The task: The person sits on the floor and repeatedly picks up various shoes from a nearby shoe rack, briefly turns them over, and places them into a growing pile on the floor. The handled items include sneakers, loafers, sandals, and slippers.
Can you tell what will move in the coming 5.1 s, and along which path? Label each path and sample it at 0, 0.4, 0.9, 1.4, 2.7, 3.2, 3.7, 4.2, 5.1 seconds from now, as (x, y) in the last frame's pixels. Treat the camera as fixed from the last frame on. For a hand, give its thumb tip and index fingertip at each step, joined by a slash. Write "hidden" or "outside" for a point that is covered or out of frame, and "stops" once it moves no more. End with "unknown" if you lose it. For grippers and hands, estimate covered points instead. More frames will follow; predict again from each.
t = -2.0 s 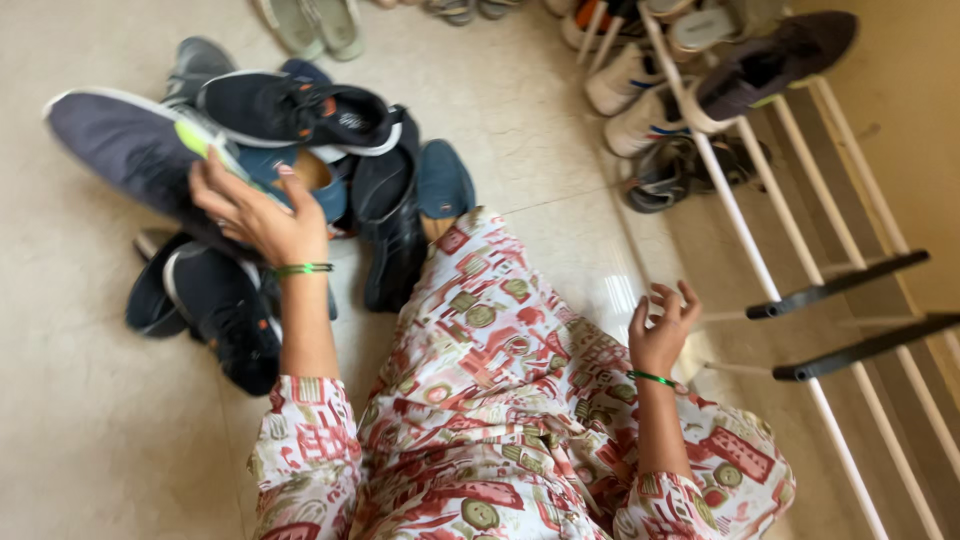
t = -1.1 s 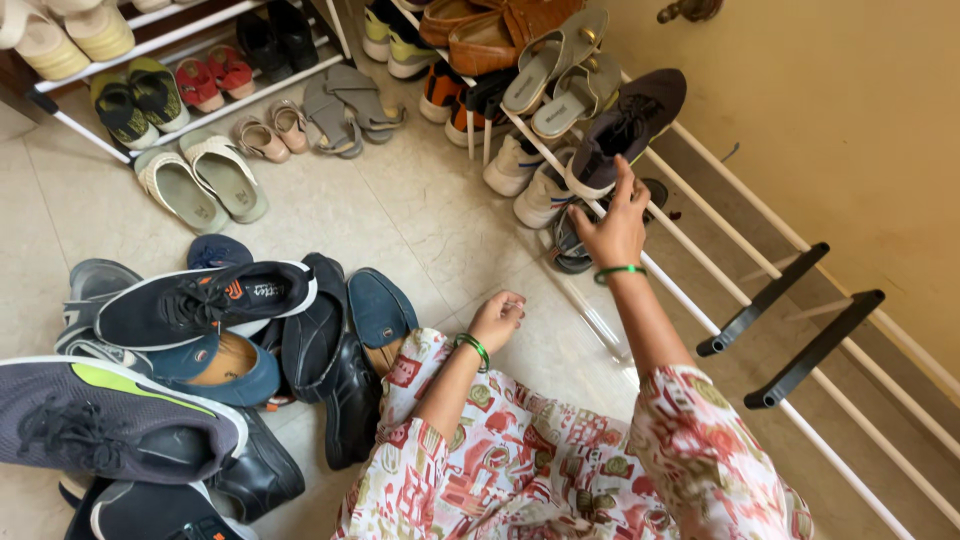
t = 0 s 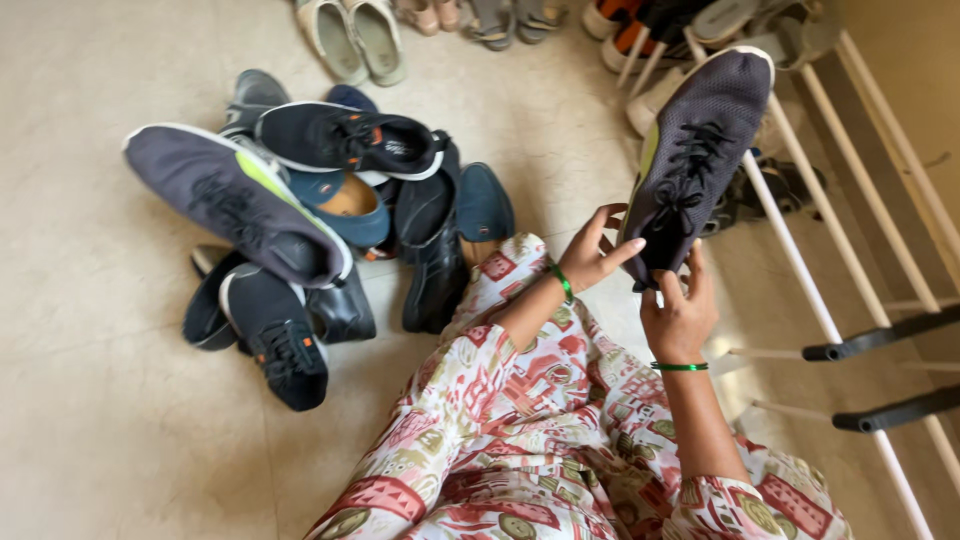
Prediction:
purple-grey sneaker with lime stripe: (698, 162) (594, 139) (134, 210) (200, 249) (157, 226) stops
dark grey strapped sandal: (762, 192) (762, 192) (762, 192) (762, 192) (762, 192) (762, 192) (762, 192) (715, 204) (650, 267)
left hand: (639, 245)/(628, 207) (570, 230)/(561, 200) (175, 247)/(117, 245) (173, 240)/(167, 224) (619, 273)/(626, 266) (617, 269)/(624, 262) (609, 264)/(613, 261) (619, 256)/(621, 254) (610, 264)/(599, 251)
right hand: (654, 287)/(657, 274) (612, 280)/(616, 261) (611, 294)/(629, 264) (615, 286)/(619, 270) (642, 345)/(646, 332) (631, 337)/(646, 317) (657, 265)/(671, 213) (632, 262)/(641, 246) (644, 317)/(653, 304)

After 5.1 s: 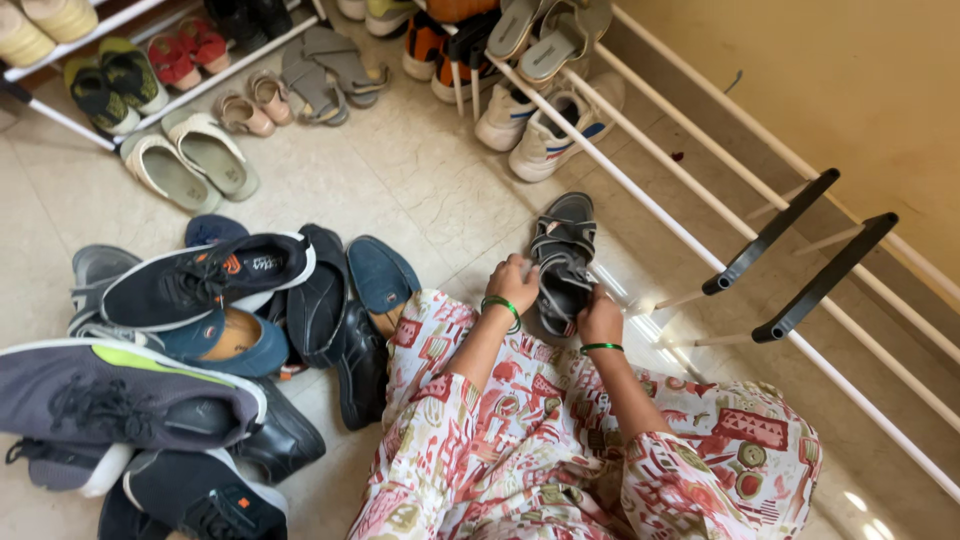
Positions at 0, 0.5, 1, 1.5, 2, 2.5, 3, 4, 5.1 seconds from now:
dark grey strapped sandal: (562, 262) (564, 264) (389, 241) (343, 255) (365, 263) stops
white sneaker with blue stripe: (562, 129) (562, 129) (562, 129) (562, 129) (562, 129) (555, 124) (553, 199) (409, 233) (258, 416)
left hand: (536, 272)/(522, 265) (564, 268)/(559, 263) (379, 256)/(368, 232) (319, 278)/(308, 263) (511, 242)/(510, 235) (529, 240)/(531, 241) (523, 237)/(517, 223) (423, 267)/(380, 206) (297, 444)/(263, 413)
right hand: (590, 303)/(591, 287) (607, 271)/(601, 256) (544, 286)/(549, 270) (568, 305)/(572, 291) (542, 263)/(547, 240) (525, 176)/(550, 126) (543, 257)/(550, 243) (469, 348)/(437, 333) (499, 347)/(493, 337)

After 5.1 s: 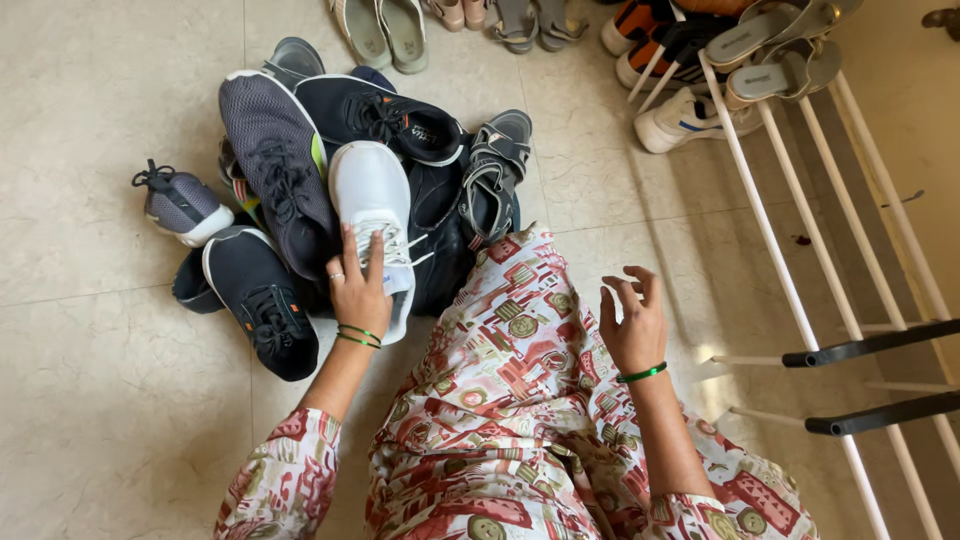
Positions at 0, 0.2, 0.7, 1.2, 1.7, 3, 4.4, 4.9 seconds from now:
white sneaker with blue stripe: (374, 233) (385, 234) (372, 250) (357, 222) stops
grey toe-ring slipper: (783, 75) (783, 75) (783, 75) (783, 75) (783, 75) (796, 61) (654, 103) (640, 116)
grey toe-ring slipper: (773, 29) (773, 29) (773, 29) (773, 29) (773, 29) (773, 29) (773, 29) (763, 48)
left hand: (381, 277)/(378, 233) (386, 284)/(377, 238) (385, 307)/(372, 249) (580, 256)/(586, 221) (619, 230)/(624, 223) (752, 106)/(735, 55) (674, 163)/(637, 149) (658, 173)/(620, 160)
right hand: (606, 291)/(608, 281) (607, 293)/(607, 283) (628, 291)/(628, 281) (635, 293)/(639, 283) (671, 281)/(674, 271) (807, 224)/(870, 222) (791, 141)/(808, 135) (748, 66)/(759, 61)

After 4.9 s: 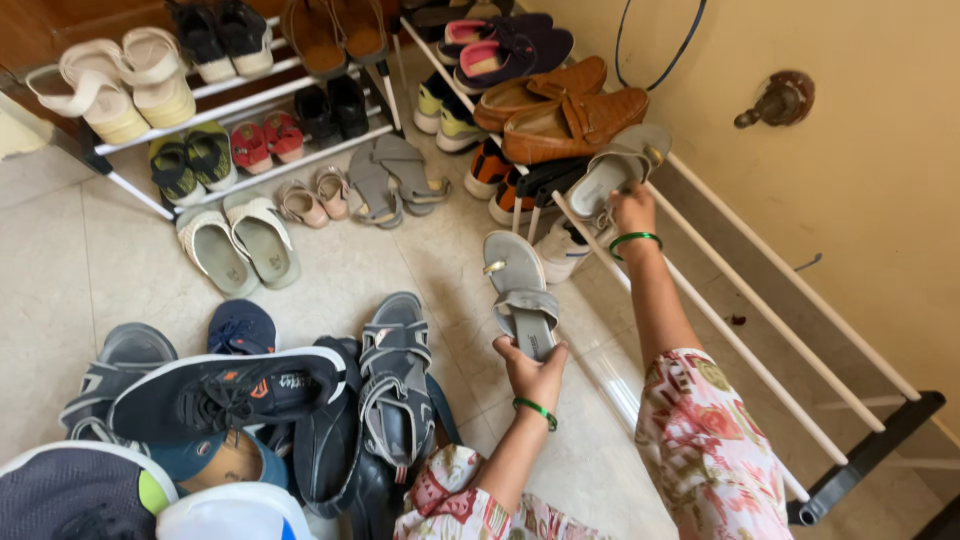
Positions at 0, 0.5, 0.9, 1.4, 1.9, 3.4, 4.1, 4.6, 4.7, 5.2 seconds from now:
grey toe-ring slipper: (521, 293) (550, 351) (535, 360) (498, 371) (503, 358) (127, 431) (45, 405) stops
grey toe-ring slipper: (618, 171) (642, 307) (565, 388) (549, 378) (538, 372) outside outside outside stops
left hand: (563, 342)/(520, 337) (573, 391)/(530, 369) (530, 376)/(505, 355) (450, 355)/(435, 339) (481, 368)/(476, 355) (46, 455)/outside outside (81, 526)/(63, 501) (184, 497)/(169, 470) outside/(478, 504)
right hand: (612, 190)/(621, 178) (670, 345)/(667, 316) (593, 413)/(591, 384) (509, 399)/(513, 371) (504, 403)/(513, 376) (347, 495)/(336, 479) (359, 482)/(352, 473) (469, 481)/(465, 470) (506, 480)/(502, 468) outside/(654, 534)

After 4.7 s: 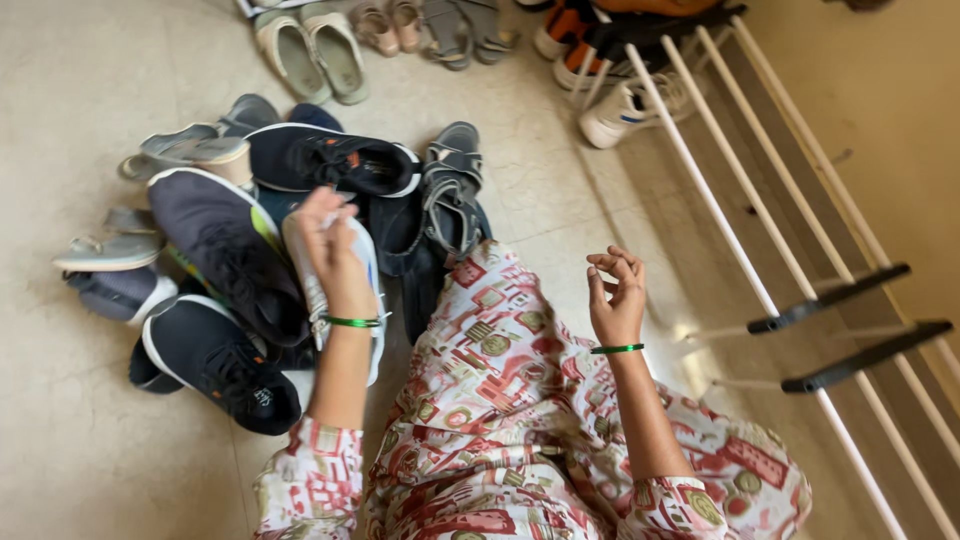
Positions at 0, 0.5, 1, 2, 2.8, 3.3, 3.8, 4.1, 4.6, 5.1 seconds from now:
left hand: (343, 214)/(329, 194) (594, 273)/(595, 249) (709, 320)/(696, 313) (845, 335)/outside (805, 124)/(894, 124) outside outside outside outside outside
right hand: (593, 269)/(591, 260) (723, 308)/(729, 295) (833, 361)/(848, 349) (902, 461)/outside outside/(771, 519) (804, 499)/(796, 490) (760, 349)/(754, 359) (767, 153)/(769, 153) outside outside

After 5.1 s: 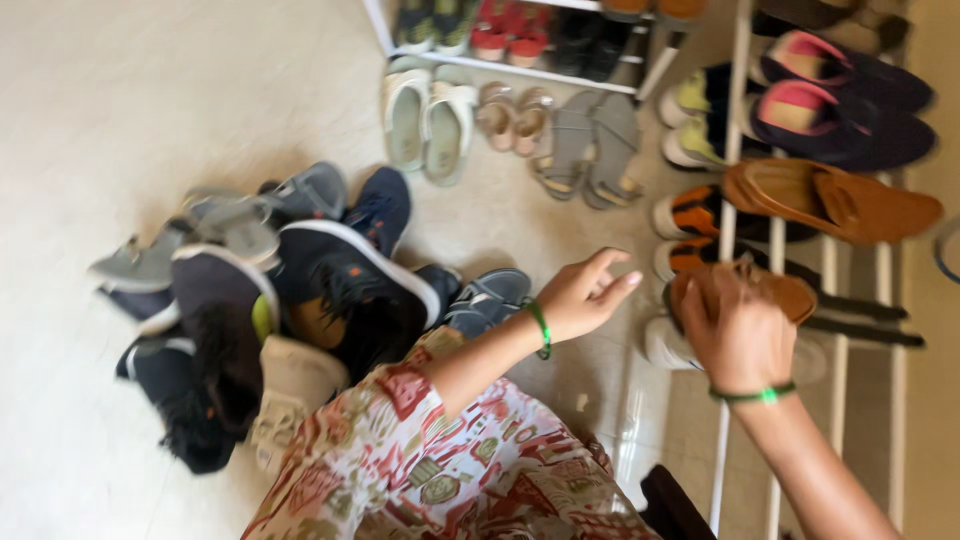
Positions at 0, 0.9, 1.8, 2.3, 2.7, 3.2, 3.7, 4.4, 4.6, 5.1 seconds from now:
tan leather loafer: (750, 297) (194, 211) (139, 219) stops
tan leather loafer: (830, 202) (830, 202) (830, 202) (830, 202) (805, 207) (595, 236) (515, 263) (455, 238) (462, 239) (475, 242)
left hand: (642, 280)/(629, 259) (231, 220)/(191, 187) (485, 202)/(493, 199) (597, 268)/(605, 289) (617, 277)/(609, 286) (588, 320)/(626, 255) (538, 326)/(541, 289) (503, 286)/(495, 261) (549, 279)/(543, 252) (607, 287)/(605, 271)
right hand: (693, 291)/(705, 285) (556, 324)/(539, 287) (594, 319)/(589, 294) (714, 236)/(755, 201) (703, 221)/(742, 213) (594, 318)/(618, 281) (566, 322)/(565, 269) (601, 351)/(602, 324) (625, 353)/(640, 331) (695, 358)/(703, 330)

